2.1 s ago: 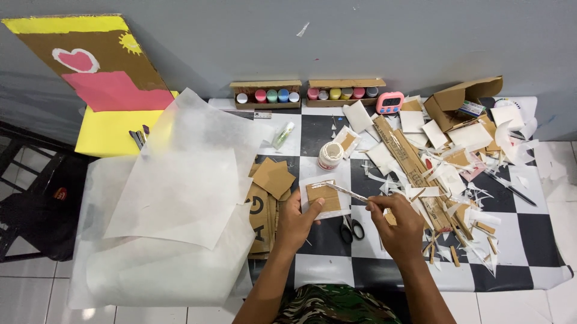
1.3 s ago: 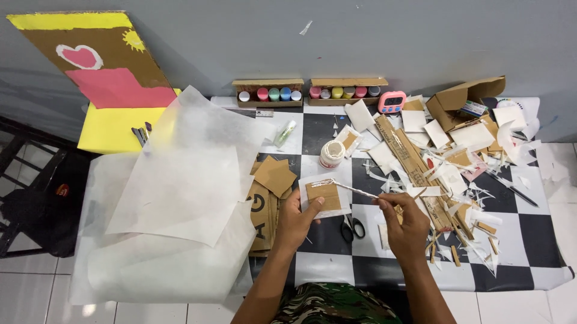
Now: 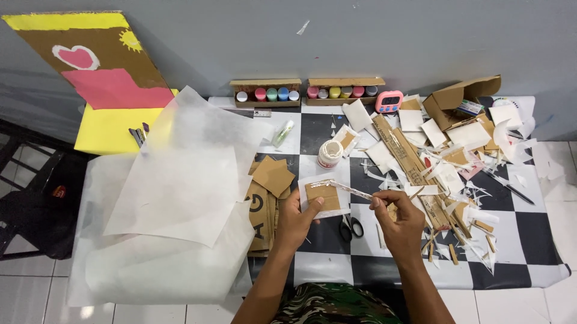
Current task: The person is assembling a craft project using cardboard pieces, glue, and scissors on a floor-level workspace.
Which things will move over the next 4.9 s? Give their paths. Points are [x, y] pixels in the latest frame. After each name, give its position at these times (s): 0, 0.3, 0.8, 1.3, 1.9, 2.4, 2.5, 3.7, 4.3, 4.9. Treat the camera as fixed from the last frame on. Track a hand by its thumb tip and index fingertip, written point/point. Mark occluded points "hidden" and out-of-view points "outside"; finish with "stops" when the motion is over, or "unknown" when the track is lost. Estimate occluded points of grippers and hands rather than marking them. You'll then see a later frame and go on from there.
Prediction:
glue-covered applicator stick: [353, 191] [348, 193] [344, 194] [345, 196] [345, 194] [346, 192] [354, 193] [346, 193] [341, 194] [334, 196]
right hand: [375, 199]/[374, 194] [370, 200]/[369, 197] [365, 200]/[363, 197] [366, 199]/[366, 197] [366, 200]/[366, 197] [365, 197]/[364, 194] [368, 197]/[367, 194] [367, 200]/[367, 198] [360, 204]/[359, 203] [354, 207]/[353, 206]

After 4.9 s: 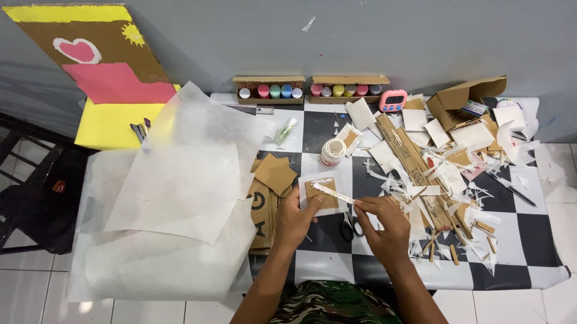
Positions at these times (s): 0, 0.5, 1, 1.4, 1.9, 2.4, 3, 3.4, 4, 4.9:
cardboard square with white paper backing: [322, 193] [322, 194] [323, 195] [323, 194] [320, 196] [312, 198] [324, 205] [339, 219] [339, 227] [335, 222]
glue-covered applicator stick: [335, 194] [338, 193] [337, 192] [341, 190] [368, 178] [345, 150] hidden hidden hidden hidden
left hand: [321, 197]/[316, 195] [322, 198]/[318, 197] [323, 198]/[319, 197] [324, 199]/[320, 197] [319, 197]/[314, 196] [314, 203]/[310, 194] [322, 209]/[320, 198] [336, 224]/[334, 197] [337, 231]/[336, 199] [332, 223]/[332, 196]
right hand: [356, 206]/[355, 204] [356, 205]/[356, 204] [357, 203]/[355, 202] [362, 200]/[360, 200] [385, 186]/[385, 184] [360, 151]/[356, 151] [355, 175]/[351, 174] [344, 199]/[342, 202] [342, 215]/[341, 210] [345, 213]/[343, 205]

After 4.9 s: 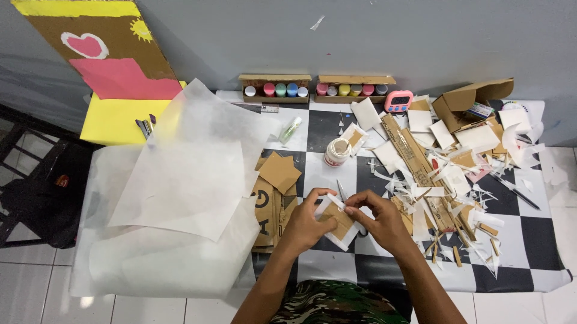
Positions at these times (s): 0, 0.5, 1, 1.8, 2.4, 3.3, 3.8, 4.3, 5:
cardboard square with white paper backing: [338, 221] [337, 205] [340, 199] [342, 193] [340, 193] [343, 194] [342, 192] [341, 195] [339, 199]
left hand: [334, 223]/[335, 196] [331, 200]/[321, 184] [332, 201]/[324, 181] [329, 200]/[328, 187] [328, 199]/[329, 182] [329, 198]/[331, 180] [327, 199]/[330, 180] [325, 196]/[332, 180] [333, 211]/[329, 195]
right hand: [348, 213]/[346, 204] [355, 209]/[354, 198] [355, 205]/[355, 191] [356, 209]/[358, 184] [357, 208]/[352, 201] [356, 211]/[358, 185] [357, 206]/[361, 181] [359, 203]/[361, 181] [358, 203]/[358, 191]

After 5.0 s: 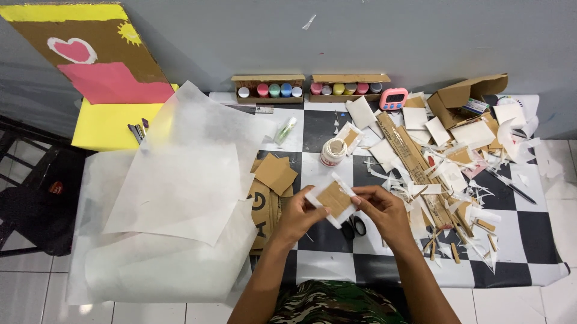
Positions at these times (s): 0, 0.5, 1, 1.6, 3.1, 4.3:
cardboard square with white paper backing: [334, 199] [334, 213] [336, 215] [338, 214] [330, 214] [326, 196]
left hand: [328, 211]/[324, 194] [338, 208]/[335, 203] [334, 205]/[334, 199] [333, 206]/[338, 199] [338, 206]/[329, 197] [339, 201]/[345, 192]
right hand: [353, 202]/[352, 190] [348, 204]/[345, 196] [342, 208]/[342, 192] [346, 206]/[349, 196] [352, 213]/[344, 199] [341, 212]/[342, 198]

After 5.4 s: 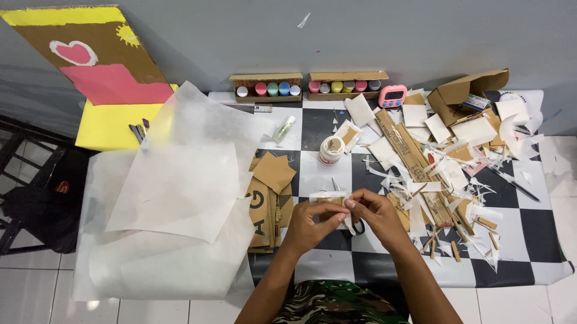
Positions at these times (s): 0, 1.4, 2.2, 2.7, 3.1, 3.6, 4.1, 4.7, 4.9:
cardboard square with white paper backing: [331, 207] [323, 203] [313, 198] [313, 199] [314, 197] [310, 195] [307, 192] stops
black-handled scissors: [355, 225] [355, 225] [355, 225] [355, 225] [355, 225] [347, 208] [349, 208] [360, 212] [359, 212]
left hand: [342, 217]/[345, 213] [338, 209]/[339, 203] [330, 201]/[329, 197] [328, 198]/[328, 194] [333, 202]/[331, 192] [326, 198]/[325, 189] [320, 196]/[320, 190] [318, 192]/[318, 186] [317, 192]/[318, 186]
right hand: [349, 204]/[346, 205] [340, 210]/[340, 200] [335, 217]/[333, 211] [337, 212]/[333, 210] [336, 212]/[333, 208] [354, 226]/[355, 220] [357, 232]/[357, 213] [374, 236]/[368, 208] [373, 235]/[364, 208]

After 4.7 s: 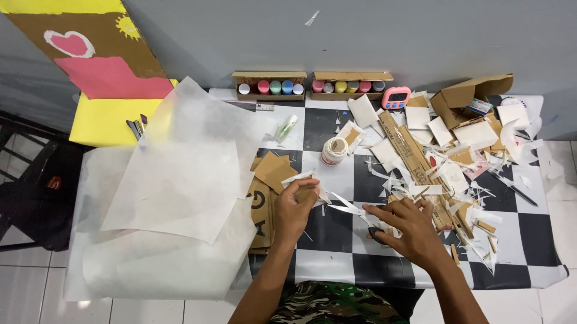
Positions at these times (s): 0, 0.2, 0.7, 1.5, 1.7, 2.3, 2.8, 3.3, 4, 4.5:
cardboard square with white paper backing: [305, 189] [304, 189] [304, 190] [308, 192] [307, 191] [331, 216] [337, 217] [344, 185] [309, 177] [302, 176]
black-handled scissors: [359, 212] [358, 213] [354, 213] [353, 214] [355, 213] [354, 235] [356, 237] [356, 237] [349, 228] [347, 225]
left hand: [318, 192]/[318, 186] [317, 192]/[317, 186] [319, 193]/[320, 188] [319, 196]/[322, 188] [318, 197]/[321, 188] [333, 227]/[337, 223] [339, 229]/[345, 217] [354, 206]/[341, 190] [316, 190]/[311, 183] [311, 187]/[305, 182]
right hand: [372, 237]/[366, 209] [372, 236]/[363, 209] [370, 229]/[360, 206] [370, 223]/[361, 210] [376, 223]/[367, 211] [353, 232]/[352, 226] [352, 227]/[352, 213] [357, 200]/[361, 196] [363, 238]/[363, 227] [353, 244]/[355, 228]

